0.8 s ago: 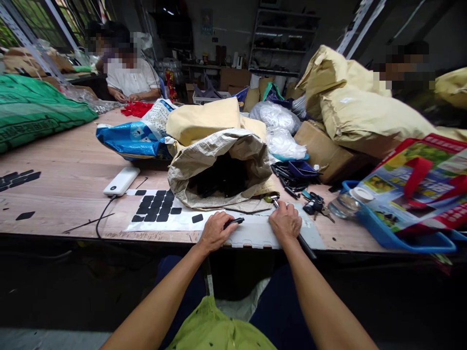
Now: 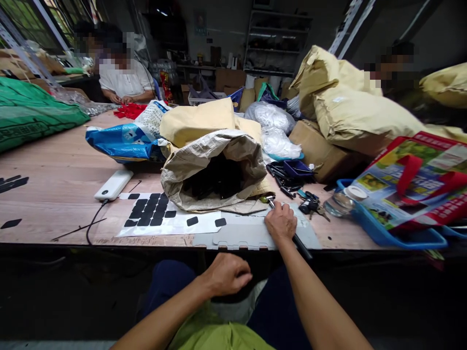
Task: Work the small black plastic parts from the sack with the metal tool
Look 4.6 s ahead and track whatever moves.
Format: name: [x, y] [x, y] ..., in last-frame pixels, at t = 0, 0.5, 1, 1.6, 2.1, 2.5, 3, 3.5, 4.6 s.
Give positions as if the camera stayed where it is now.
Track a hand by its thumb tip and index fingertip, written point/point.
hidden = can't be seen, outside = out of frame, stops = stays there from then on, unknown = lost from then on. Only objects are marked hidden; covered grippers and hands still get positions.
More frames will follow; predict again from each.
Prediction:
small metal mallet with yellow tip and black grip: [286, 225] [286, 226] [287, 225] [258, 250] [259, 250] [275, 237] [286, 229] stops
left hand: [248, 276]/[249, 276] [229, 197]/[229, 193] [232, 229]/[232, 224] [232, 230]/[232, 226] [232, 230]/[231, 226] [230, 231]/[231, 226] [229, 231]/[231, 226] [229, 221]/[227, 229] [242, 284]/[244, 281]
right hand: [274, 209]/[275, 203] [274, 210]/[275, 204] [274, 210]/[275, 204] [250, 234]/[244, 221] [250, 237]/[244, 222] [266, 223]/[263, 211] [273, 211]/[273, 204] stops

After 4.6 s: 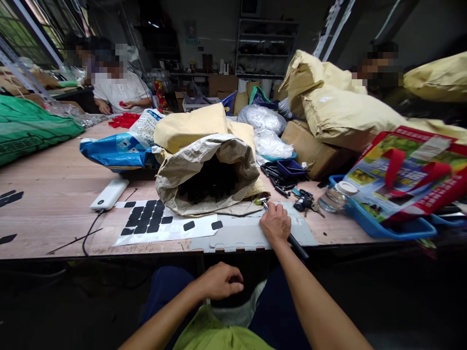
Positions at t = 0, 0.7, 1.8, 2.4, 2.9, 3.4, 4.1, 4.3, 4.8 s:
small metal mallet with yellow tip and black grip: [282, 227] [282, 226] [251, 249] [257, 248] [279, 226] stops
small black plastic part: hidden [208, 194] [227, 228] [227, 228] [227, 229] [228, 226] [229, 234] [246, 286] hidden
left hand: [241, 285]/[243, 282] [212, 197]/[208, 194] [229, 231]/[226, 227] [228, 231]/[226, 228] [226, 232]/[225, 228] [226, 223]/[225, 229] [228, 235]/[229, 237] [244, 290]/[245, 284] [246, 283]/[246, 280]
right hand: [269, 211]/[269, 204] [269, 211]/[269, 205] [245, 233]/[238, 221] [251, 231]/[245, 219] [268, 209]/[266, 202] stops

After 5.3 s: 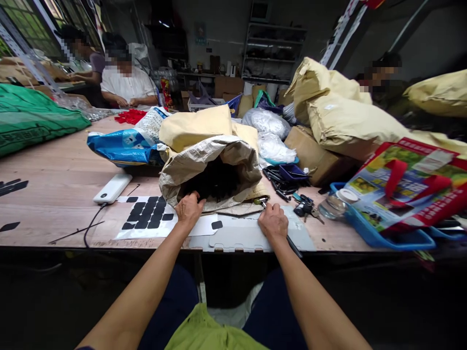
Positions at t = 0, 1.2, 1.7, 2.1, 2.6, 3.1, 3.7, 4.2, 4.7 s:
small metal mallet with yellow tip and black grip: [279, 227] [277, 227] [249, 249] [253, 249] [279, 232] [276, 235] [277, 228] stops
small black plastic part: [198, 198] [232, 228] [229, 228] [229, 227] [232, 227] [230, 225] [242, 283] hidden hidden
left hand: [204, 200]/[200, 197] [230, 231]/[230, 226] [231, 230]/[231, 226] [230, 230]/[231, 226] [229, 231]/[229, 227] [231, 228]/[229, 226] [239, 286]/[240, 278] [233, 286]/[233, 280] [223, 184]/[219, 181]
right hand: [265, 210]/[267, 207] [269, 212]/[268, 204] [241, 235]/[236, 221] [246, 235]/[241, 222] [270, 218]/[266, 209] unknown

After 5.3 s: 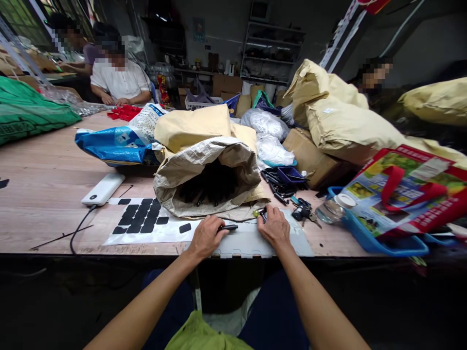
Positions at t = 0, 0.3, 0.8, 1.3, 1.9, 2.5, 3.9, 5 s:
small metal mallet with yellow tip and black grip: [276, 234] [275, 235] [278, 240] [255, 251] [253, 254] [270, 228] [269, 224] [273, 227]
left hand: [227, 228]/[225, 227] [228, 232]/[226, 227] [226, 233]/[225, 228] [227, 233]/[226, 229] [227, 233]/[226, 229] [228, 232]/[226, 228] [208, 184]/[201, 187] [225, 233]/[222, 228]
right hand: [262, 216]/[266, 208] [261, 216]/[265, 208] [268, 226]/[270, 224] [249, 238]/[244, 231] [248, 238]/[243, 230] [262, 215]/[262, 210] [259, 212]/[260, 210] [262, 215]/[262, 209]

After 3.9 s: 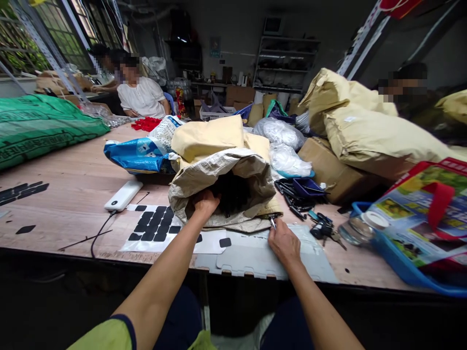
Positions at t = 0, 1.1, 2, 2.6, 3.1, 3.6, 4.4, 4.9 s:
small metal mallet with yellow tip and black grip: [285, 242] [290, 245] [265, 271] [290, 246] [294, 249] stops
small black plastic part: hidden [236, 243] [235, 244] [235, 244] [247, 314] hidden hidden hidden
small black plastic part: hidden hidden hidden hidden hidden hidden [231, 221] [241, 248]
left hand: [220, 195]/[213, 198] [236, 248]/[234, 242] [236, 247]/[234, 243] [235, 247]/[233, 243] [244, 323]/[245, 312] [231, 194]/[230, 195] [232, 211]/[229, 213] [238, 232]/[231, 239]
right hand: [274, 228]/[274, 224] [277, 232]/[276, 224] [253, 255]/[248, 242] [278, 229]/[276, 220] [278, 227]/[278, 222] [277, 227]/[278, 224] [278, 228]/[278, 223] [239, 254]/[245, 253]

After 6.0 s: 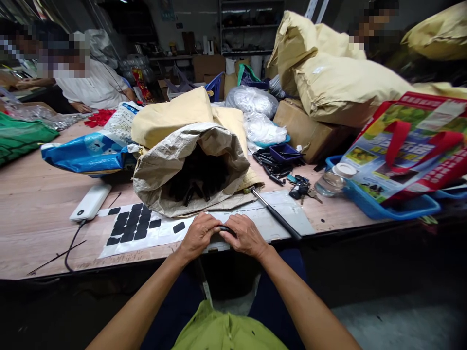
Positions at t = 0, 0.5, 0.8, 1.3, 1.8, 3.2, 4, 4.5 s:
small metal mallet with yellow tip and black grip: [274, 212] [274, 212] [274, 212] [274, 212] [274, 212] [247, 245] [267, 224] [269, 212]
right hand: [221, 233]/[224, 228] [223, 231]/[229, 232] [224, 230]/[230, 233] [221, 235]/[225, 228] [225, 234]/[225, 228] [242, 242]/[234, 229] [260, 217]/[256, 208] [256, 203]/[257, 196]

